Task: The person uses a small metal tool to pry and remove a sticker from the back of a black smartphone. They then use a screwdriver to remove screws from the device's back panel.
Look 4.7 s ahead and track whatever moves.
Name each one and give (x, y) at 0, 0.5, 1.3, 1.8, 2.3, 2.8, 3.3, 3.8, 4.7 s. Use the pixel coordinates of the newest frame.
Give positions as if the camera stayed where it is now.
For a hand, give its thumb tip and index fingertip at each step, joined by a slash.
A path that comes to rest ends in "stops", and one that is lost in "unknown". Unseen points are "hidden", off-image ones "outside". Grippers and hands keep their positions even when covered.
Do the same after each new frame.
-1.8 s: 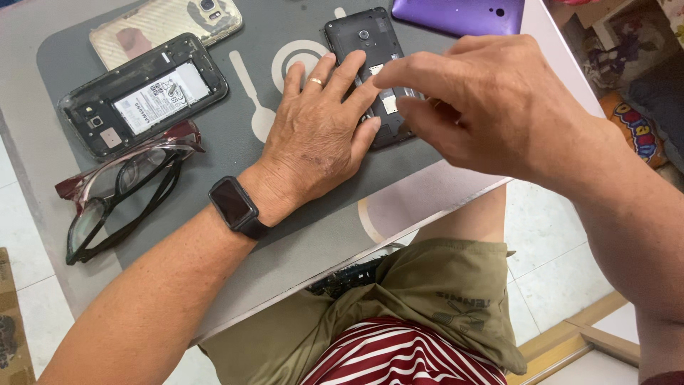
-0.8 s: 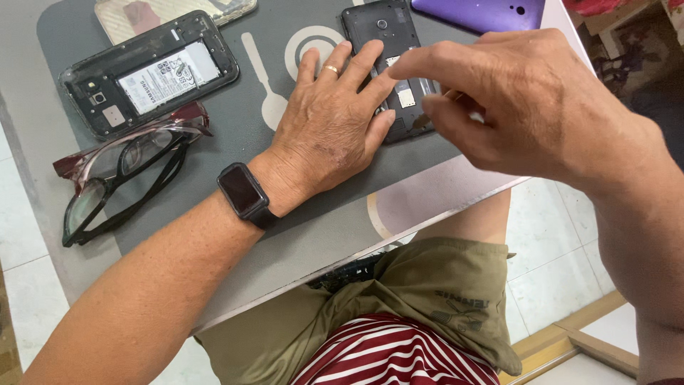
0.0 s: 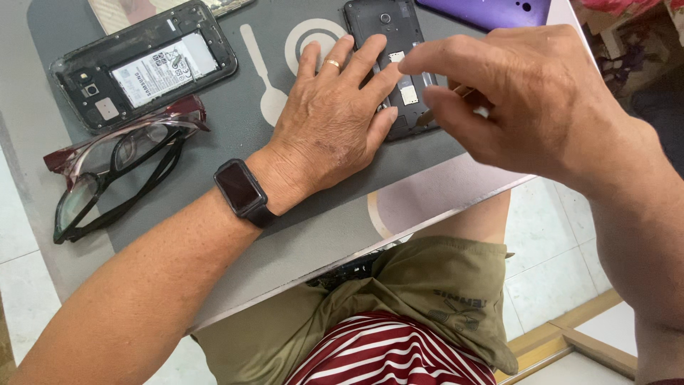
small brass screwdriver: (461, 93) (464, 96) (457, 98) (459, 96) (460, 93) (459, 97) (450, 102) (462, 97) (465, 97)
left hand: (392, 113)/(399, 65) (392, 112)/(398, 68) (392, 112)/(392, 71) (393, 113)/(397, 68) (393, 112)/(402, 59) (394, 113)/(397, 67) (394, 112)/(398, 62) (394, 111)/(397, 66) (382, 103)/(392, 63)
right hand: (442, 81)/(408, 68) (427, 79)/(410, 79) (440, 88)/(393, 77) (427, 88)/(396, 74) (447, 81)/(406, 63) (458, 83)/(396, 75) (457, 95)/(389, 85) (430, 96)/(402, 75) (430, 84)/(405, 77)

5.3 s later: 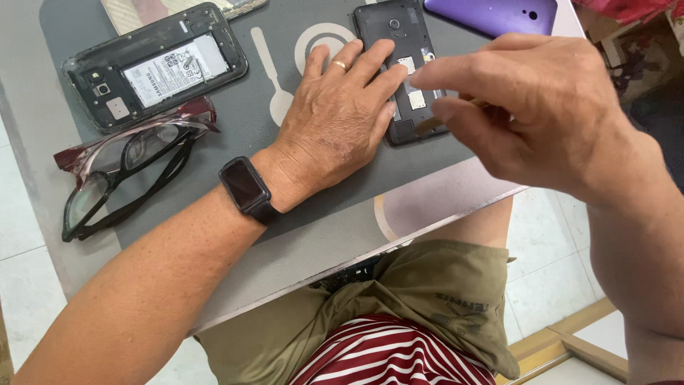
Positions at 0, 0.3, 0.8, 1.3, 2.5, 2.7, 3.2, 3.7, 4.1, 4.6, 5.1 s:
small brass screwdriver: (470, 105) (462, 109) (443, 115) (458, 117) (421, 113) (427, 108) (442, 106) (439, 111) (455, 114) (462, 130) (450, 115)
left hand: (389, 104)/(397, 71) (390, 106)/(400, 69) (369, 89)/(396, 69) (362, 89)/(393, 74) (356, 96)/(383, 77) (357, 99)/(392, 76) (358, 96)/(387, 81) (362, 95)/(387, 79) stops
right hand: (436, 92)/(420, 82) (430, 101)/(407, 93) (443, 115)/(379, 91) (428, 95)/(403, 97) (431, 107)/(368, 95) (406, 93)/(367, 90) (409, 104)/(392, 80) (409, 104)/(387, 80) (397, 85)/(418, 65) (434, 90)/(401, 93) (440, 103)/(405, 93)

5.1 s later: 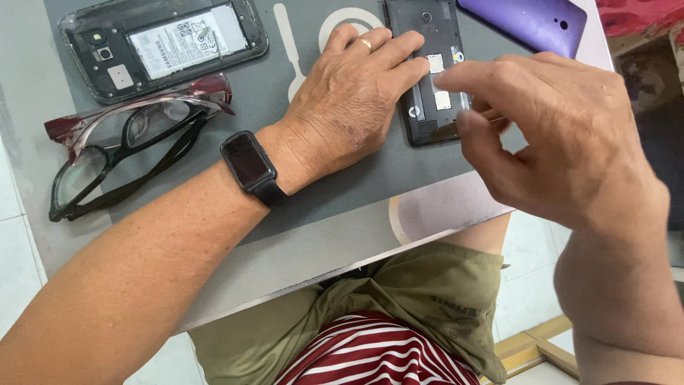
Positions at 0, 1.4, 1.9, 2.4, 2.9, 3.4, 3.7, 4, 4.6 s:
small brass screwdriver: (488, 117) (486, 121) (483, 123) (495, 132) (499, 133) (497, 131) (488, 127) (494, 128) hidden
left hand: (391, 88)/(420, 71) (393, 89)/(418, 72) (394, 88)/(418, 72) (393, 90)/(418, 74) (388, 89)/(418, 73) (391, 86)/(418, 72) (389, 87)/(417, 73) (394, 74)/(422, 62) (377, 61)/(394, 62)
right hand: (478, 102)/(444, 89) (426, 110)/(486, 120) (472, 114)/(448, 102) (460, 103)/(437, 103) (455, 101)/(441, 100) (460, 102)/(441, 97) (480, 108)/(434, 97) (484, 107)/(434, 100) (464, 96)/(441, 89)

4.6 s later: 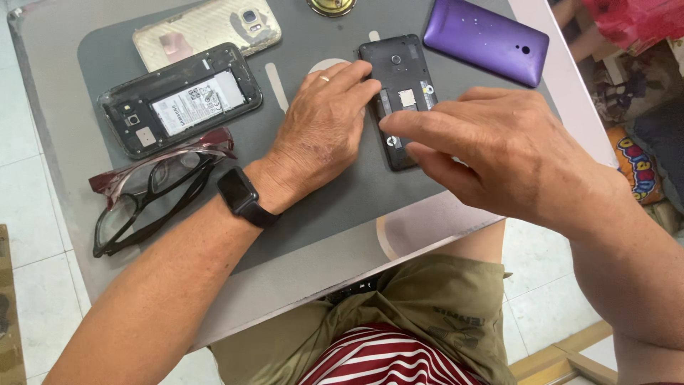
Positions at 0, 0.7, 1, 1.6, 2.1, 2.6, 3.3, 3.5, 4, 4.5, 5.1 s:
small brass screwdriver: hidden hidden hidden (423, 70) (406, 66) (400, 69) (392, 67) (390, 63) (385, 71) stops
left hand: (352, 106)/(367, 105) (345, 102)/(362, 93) (352, 103)/(363, 90) (346, 102)/(361, 86) (349, 99)/(366, 76) stops
right hand: (417, 134)/(395, 131) (425, 132)/(392, 127) (414, 134)/(389, 129) (424, 50)/(406, 20) (408, 46)/(385, 20) (401, 47)/(378, 25) (408, 49)/(362, 26) (393, 56)/(352, 39) (399, 41)/(360, 32) (392, 41)/(372, 38) (406, 53)/(360, 33)

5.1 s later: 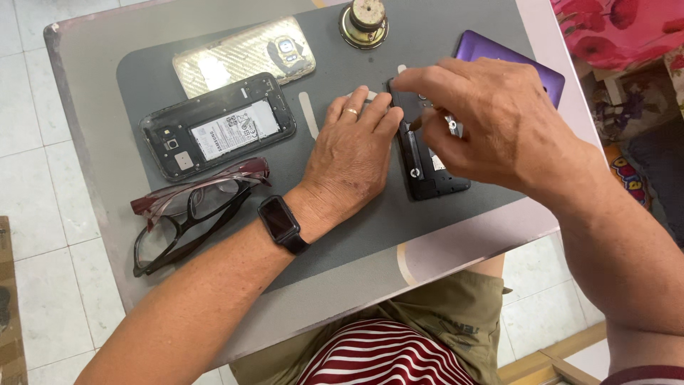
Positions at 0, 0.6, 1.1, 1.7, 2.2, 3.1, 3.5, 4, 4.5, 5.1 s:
small brass screwdriver: (423, 121) (419, 123) (419, 121) (419, 121) (423, 121) (440, 116) (437, 116) (428, 120) (422, 121) (418, 123)
left hand: (380, 134)/(395, 112) (381, 135)/(394, 113) (385, 136)/(394, 110) (384, 139)/(388, 119) stops
right hand: (443, 105)/(402, 85) (425, 95)/(402, 83) (437, 98)/(398, 86) (423, 102)/(405, 92) (416, 101)/(466, 115) (441, 100)/(504, 102) (434, 122)/(439, 109) (434, 124)/(423, 119) (428, 116)/(416, 113) (419, 103)/(415, 100)

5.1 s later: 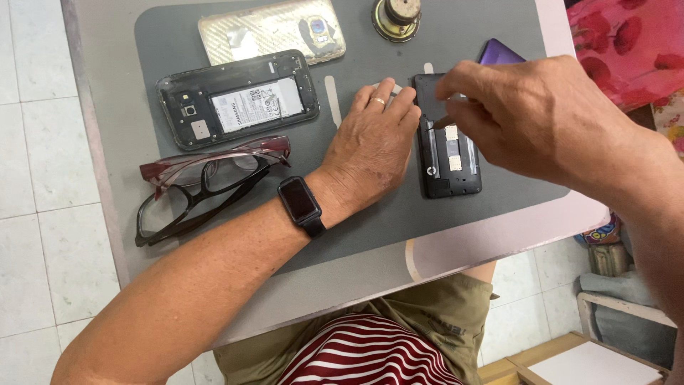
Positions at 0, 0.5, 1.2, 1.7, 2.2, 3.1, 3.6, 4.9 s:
small brass screwdriver: (451, 119) (462, 115) (454, 97) (461, 102) (471, 110) (462, 90) (475, 91) hidden
left hand: (400, 135)/(410, 117) (400, 132)/(410, 118) (430, 81)/(447, 56) (473, 94)/(483, 76) (463, 104)/(487, 87) (451, 93)/(474, 57) (490, 89)/(482, 89) (472, 85)/(467, 80)
right hand: (456, 99)/(451, 95) (477, 108)/(441, 88) (429, 101)/(438, 86) (449, 112)/(473, 122) (506, 47)/(496, 43) (456, 48)/(445, 49) (457, 49)/(443, 44) (476, 37)/(464, 36)

